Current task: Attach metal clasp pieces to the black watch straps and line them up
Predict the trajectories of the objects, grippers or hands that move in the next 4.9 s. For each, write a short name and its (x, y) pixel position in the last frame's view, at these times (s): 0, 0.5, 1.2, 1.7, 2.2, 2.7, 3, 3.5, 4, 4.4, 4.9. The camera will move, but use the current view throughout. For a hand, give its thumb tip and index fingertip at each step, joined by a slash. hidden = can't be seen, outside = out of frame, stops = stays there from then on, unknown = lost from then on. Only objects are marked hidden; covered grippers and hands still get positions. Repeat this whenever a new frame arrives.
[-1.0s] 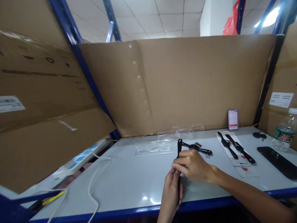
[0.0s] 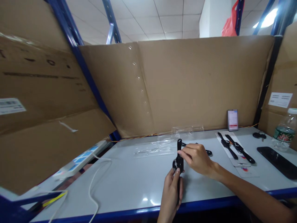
left hand: (181, 166)/(184, 173) (179, 166)/(184, 171) (179, 167)/(184, 175) (179, 168)/(183, 177) (178, 168)/(183, 178) (178, 169)/(182, 178) (178, 169)/(183, 180) (177, 170)/(181, 182) (177, 170)/(181, 181) (177, 171)/(181, 179) (180, 170)/(183, 173)
right hand: (179, 151)/(183, 159) (181, 148)/(184, 157) (183, 170)/(185, 170) (183, 171)/(186, 170) (183, 171)/(186, 170) (184, 171)/(187, 170) (183, 171)/(186, 170) (183, 169)/(185, 169) (182, 166)/(184, 168) stops

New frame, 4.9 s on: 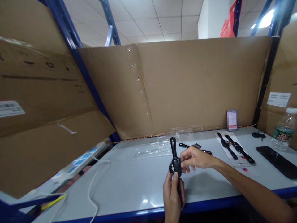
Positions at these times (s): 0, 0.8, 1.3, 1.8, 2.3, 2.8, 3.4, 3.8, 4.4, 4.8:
left hand: (179, 170)/(182, 173) (180, 169)/(184, 173) (180, 170)/(184, 174) (176, 171)/(178, 179) (176, 170)/(180, 177) (177, 169)/(181, 175) (176, 170)/(182, 177) (181, 170)/(186, 173) (181, 170)/(186, 174) (178, 170)/(184, 175)
right hand: (181, 167)/(184, 168) (181, 164)/(176, 167) (183, 169)/(183, 174) (183, 158)/(179, 161) (179, 167)/(182, 169) (181, 169)/(184, 171) (182, 169)/(182, 173) (174, 161)/(182, 168) (175, 161)/(183, 169) (174, 159)/(183, 169)

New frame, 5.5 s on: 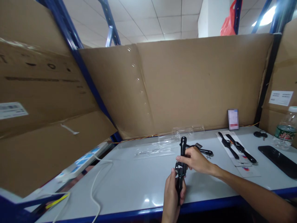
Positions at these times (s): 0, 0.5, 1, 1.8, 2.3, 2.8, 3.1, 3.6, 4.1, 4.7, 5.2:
black strap-shaped piece with fitted clasp: (181, 167) (182, 167) (183, 168) (180, 166) (185, 164) (217, 142) (218, 146) stops
black strap-shaped piece with slot: (195, 148) (195, 148) (195, 148) (195, 148) (195, 148) (195, 148) (195, 148) (195, 147) (180, 144) (166, 164) (172, 161)
left hand: (176, 167)/(187, 177) (176, 167)/(185, 183) (177, 168)/(186, 184) (176, 168)/(182, 185) (178, 169)/(185, 179) (182, 169)/(188, 175) (184, 169)/(189, 175) (183, 169)/(188, 176) (177, 168)/(183, 166) (175, 168)/(181, 172) (175, 167)/(179, 169)
right hand: (175, 158)/(183, 166) (175, 159)/(184, 166) (176, 162)/(183, 165) (176, 165)/(179, 168) (175, 155)/(182, 163) (207, 135)/(208, 136) (209, 139)/(212, 138) (202, 154)/(202, 152) (183, 155)/(186, 159) (184, 160)/(185, 163) (198, 147)/(194, 144)

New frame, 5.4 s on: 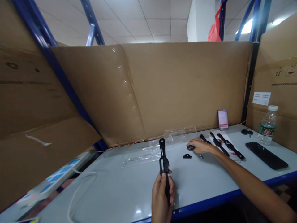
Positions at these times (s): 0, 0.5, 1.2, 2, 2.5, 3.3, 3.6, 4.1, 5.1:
black strap-shaped piece with slot: (164, 165) (166, 165) (168, 165) (170, 167) (168, 168) (168, 168) (168, 168) (168, 167) (165, 168)
flat silver slotted metal plate: (191, 147) (195, 148) (176, 162) (172, 168) (172, 168) (171, 169) (174, 170) (180, 168) (169, 167)
left hand: (168, 170)/(172, 174) (169, 170)/(174, 170) (174, 170)/(173, 176) (175, 170)/(176, 176) (174, 171)/(174, 179) (174, 170)/(174, 177) (175, 171)/(176, 175) (171, 170)/(174, 179) (171, 170)/(172, 178)
right hand: (194, 150)/(187, 148) (196, 154)/(196, 149) (176, 162)/(182, 160) (170, 170)/(177, 168) (186, 147)/(189, 150) (184, 152)/(185, 153) (172, 167)/(175, 162) (176, 165)/(181, 163) (168, 167)/(175, 171)

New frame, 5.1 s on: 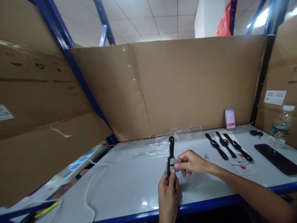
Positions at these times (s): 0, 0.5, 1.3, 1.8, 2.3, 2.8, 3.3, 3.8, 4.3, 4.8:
black strap-shaped piece with slot: (171, 165) (172, 165) (172, 165) (172, 164) (173, 164) (174, 165) (174, 166) (173, 165) (175, 167) (177, 167)
small black clasp cap: hidden (191, 153) (176, 163) (175, 165) (176, 165) (177, 165) (175, 166) (175, 166) (177, 167) (178, 168)
small silver thumb screw: (206, 156) (206, 156) (206, 156) (206, 156) (206, 157) (188, 154) (177, 165) (177, 166) (178, 165) (181, 167)
left hand: (177, 168)/(177, 175) (176, 168)/(178, 172) (178, 168)/(179, 171) (176, 168)/(178, 172) (178, 169)/(179, 174) (179, 168)/(180, 173) (179, 167)/(180, 173) (180, 167)/(180, 173) (181, 171)/(176, 165) (182, 172)/(171, 161)
right hand: (173, 164)/(180, 169) (193, 155)/(193, 153) (177, 160)/(182, 162) (180, 149)/(185, 157) (209, 158)/(206, 156) (189, 156)/(190, 155) (175, 165)/(179, 163) (174, 166)/(176, 166) (178, 163)/(180, 166) (176, 161)/(180, 164)

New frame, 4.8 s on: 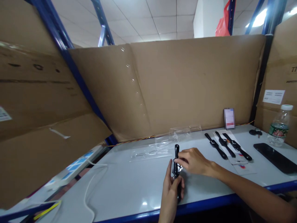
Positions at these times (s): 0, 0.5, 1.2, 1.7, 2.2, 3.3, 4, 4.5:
right hand: (176, 161)/(180, 164) (179, 166)/(173, 163) (176, 163)/(182, 167) (175, 164)/(183, 169) (175, 162)/(183, 167) (175, 158)/(185, 167) (177, 155)/(183, 163) (181, 170)/(182, 162)

